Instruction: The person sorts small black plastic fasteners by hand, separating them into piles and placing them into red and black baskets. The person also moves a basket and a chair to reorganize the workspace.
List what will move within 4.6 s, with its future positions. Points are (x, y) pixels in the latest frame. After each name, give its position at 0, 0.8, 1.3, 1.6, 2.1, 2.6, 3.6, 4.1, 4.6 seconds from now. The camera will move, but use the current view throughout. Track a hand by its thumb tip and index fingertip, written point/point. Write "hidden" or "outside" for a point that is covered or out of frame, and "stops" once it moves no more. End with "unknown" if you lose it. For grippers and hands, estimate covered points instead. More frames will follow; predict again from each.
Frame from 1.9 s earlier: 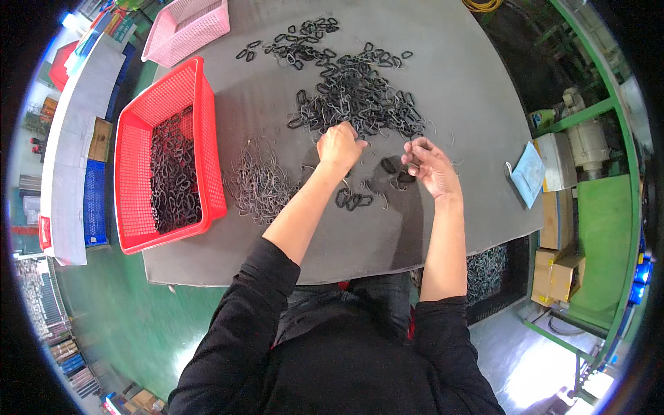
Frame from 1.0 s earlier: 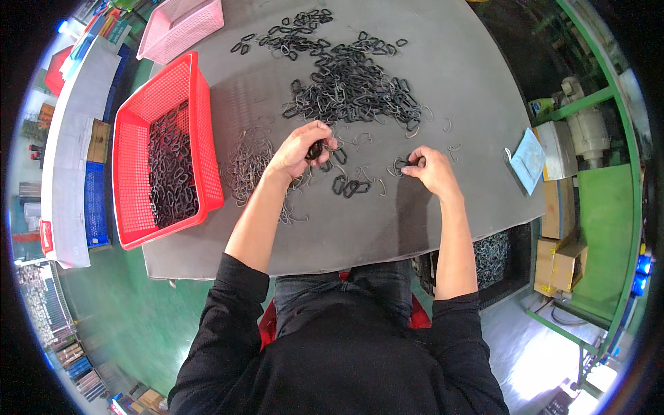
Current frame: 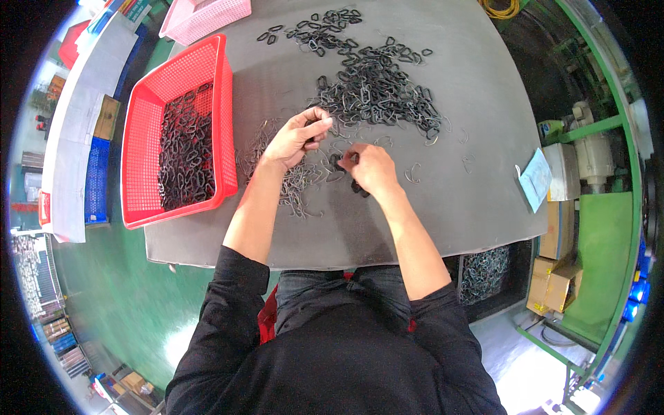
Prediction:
bunch of black plastic clips: (312, 135) (316, 163) (318, 181) (356, 181) (308, 164) (243, 144) hidden hidden hidden
bunch of black plastic clips: (351, 159) (391, 175) (408, 187) (428, 191) (185, 140) hidden hidden hidden hidden
left hand: (328, 120)/(325, 121) (362, 181)/(349, 177) (318, 161)/(321, 176) (372, 182)/(367, 182) (380, 190)/(371, 180) (251, 143)/(236, 142) (337, 116)/(320, 92) (342, 107)/(334, 89) (344, 107)/(336, 89)
right hand: (341, 164)/(350, 159) (380, 176)/(382, 175) (397, 186)/(397, 189) (434, 170)/(426, 187) (183, 147)/(201, 141) (444, 157)/(457, 145) (369, 111)/(374, 99) (358, 115)/(360, 100) (358, 119)/(359, 106)

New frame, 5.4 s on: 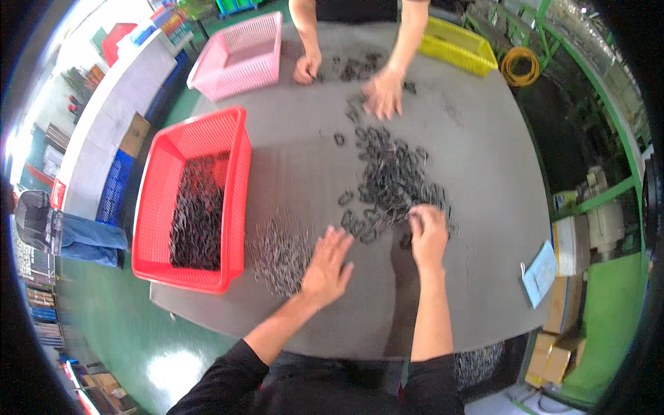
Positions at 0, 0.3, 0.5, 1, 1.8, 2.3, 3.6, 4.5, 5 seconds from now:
bunch of black plastic clips: hidden hidden hidden hidden hidden (328, 191) (299, 230) (308, 222) (296, 228)
left hand: (349, 262)/(349, 235) (337, 239)/(335, 214) (363, 234)/(366, 217) (364, 201)/(365, 197) (375, 173)/(367, 162) (336, 180)/(339, 177) (307, 226)/(306, 218) (314, 224)/(300, 216) (296, 210)/(302, 211)
right hand: (416, 221)/(417, 211) (433, 224)/(433, 213) (392, 215)/(393, 204) (404, 199)/(406, 195) (374, 198)/(389, 196) (354, 202)/(366, 198) (263, 188)/(270, 160) (349, 214)/(358, 216) (348, 221)/(351, 220)

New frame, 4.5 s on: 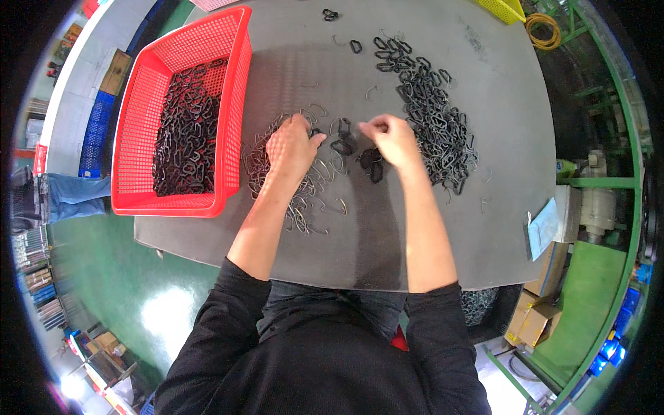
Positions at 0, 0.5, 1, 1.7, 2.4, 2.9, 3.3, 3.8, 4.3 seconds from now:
bunch of black plastic clips: hidden hidden hidden (355, 137) (334, 132) (330, 169) (319, 165) (353, 163) (348, 161)
left hand: (321, 135)/(306, 126) (308, 114)/(315, 116) (144, 137)/(138, 126) (360, 143)/(355, 130) (338, 121)/(350, 119) (316, 141)/(340, 148) (312, 137)/(327, 150) (365, 165)/(359, 158) (353, 162)/(356, 161)
right hand: (364, 126)/(372, 130) (364, 132)/(367, 132) (230, 111)/(248, 94) (387, 158)/(394, 149) (401, 153)/(407, 151) (349, 174)/(367, 168) (414, 156)/(428, 145) (421, 173)/(430, 163) (398, 159)/(403, 156)

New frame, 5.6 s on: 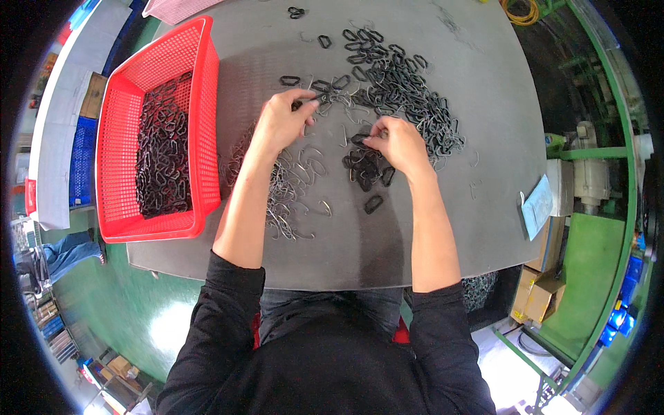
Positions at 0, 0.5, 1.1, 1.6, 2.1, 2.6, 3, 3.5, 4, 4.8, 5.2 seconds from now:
bunch of black plastic clips: (301, 104) (290, 94) (279, 83) (291, 100) (299, 138) (278, 165) hidden hidden hidden hidden hidden
bunch of black plastic clips: hidden hidden hidden hidden hidden hidden hidden hidden (341, 125) (346, 181) (336, 184)
left hand: (315, 104)/(312, 95) (346, 83)/(336, 79) (283, 76)/(278, 75) (297, 103)/(289, 100) (296, 129)/(301, 142) (283, 152)/(296, 162) (169, 144)/(155, 131) (362, 148)/(361, 139) (350, 131)/(353, 129) (355, 185)/(347, 181) (326, 159)/(344, 164)
right hand: (366, 143)/(378, 136) (407, 125)/(406, 121) (339, 81)/(347, 82) (320, 103)/(330, 96) (293, 79)/(306, 78) (232, 88)/(246, 59) (383, 162)/(389, 153) (411, 153)/(409, 146) (400, 162)/(413, 163) (375, 208)/(388, 197) (345, 183)/(362, 159)

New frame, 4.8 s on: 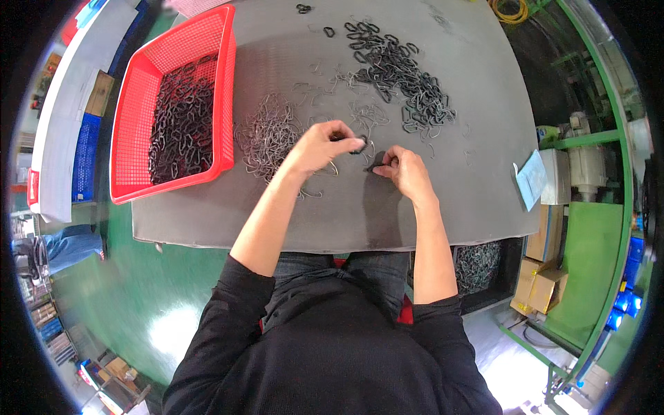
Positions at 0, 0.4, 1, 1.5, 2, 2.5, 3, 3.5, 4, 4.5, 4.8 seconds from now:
bunch of black plastic clips: hidden hidden hidden (292, 76) (295, 89) (309, 104) (327, 124) (365, 144) (343, 137) (181, 103) hidden
bunch of black plastic clips: hidden hidden hidden hidden (402, 119) (407, 124) (407, 124) (389, 127) (408, 143) (383, 154) (274, 88)
left hand: (359, 145)/(352, 143) (332, 125)/(349, 130) (292, 109)/(293, 124) (298, 78)/(290, 71) (301, 72)/(308, 78) (357, 112)/(345, 103) (339, 109)/(345, 109) (372, 149)/(368, 137) (360, 145)/(349, 140) (205, 95)/(192, 99) (196, 148)/(193, 141)
right hand: (378, 172)/(389, 162) (351, 139)/(364, 118) (417, 112)/(436, 102) (435, 120)/(436, 112) (392, 124)/(395, 119) (409, 107)/(411, 113) (389, 130)/(396, 127) (384, 134)/(388, 127) (399, 155)/(405, 145) (370, 159)/(384, 158) (257, 106)/(275, 91)

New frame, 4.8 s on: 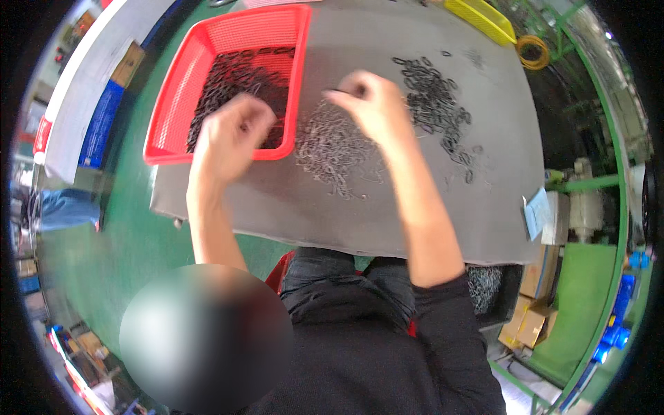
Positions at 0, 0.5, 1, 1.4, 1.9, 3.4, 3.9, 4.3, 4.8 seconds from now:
bunch of black plastic clips: hidden hidden hidden (425, 159) (423, 141) (424, 169) (424, 173) hidden hidden
left hand: (269, 124)/(265, 118) (443, 209)/(454, 187) (358, 139)/(362, 124) (426, 162)/(422, 153) (433, 148)/(430, 141) (433, 174)/(424, 169) (419, 150)/(430, 158) (246, 65)/(255, 79) (345, 108)/(352, 99)
right hand: (329, 103)/(346, 94) (442, 132)/(454, 121) (444, 140)/(447, 135) (474, 149)/(478, 141) (480, 143)/(480, 144) (463, 180)/(465, 182) (464, 152)/(472, 146) (420, 157)/(431, 140) (412, 127)/(423, 113)

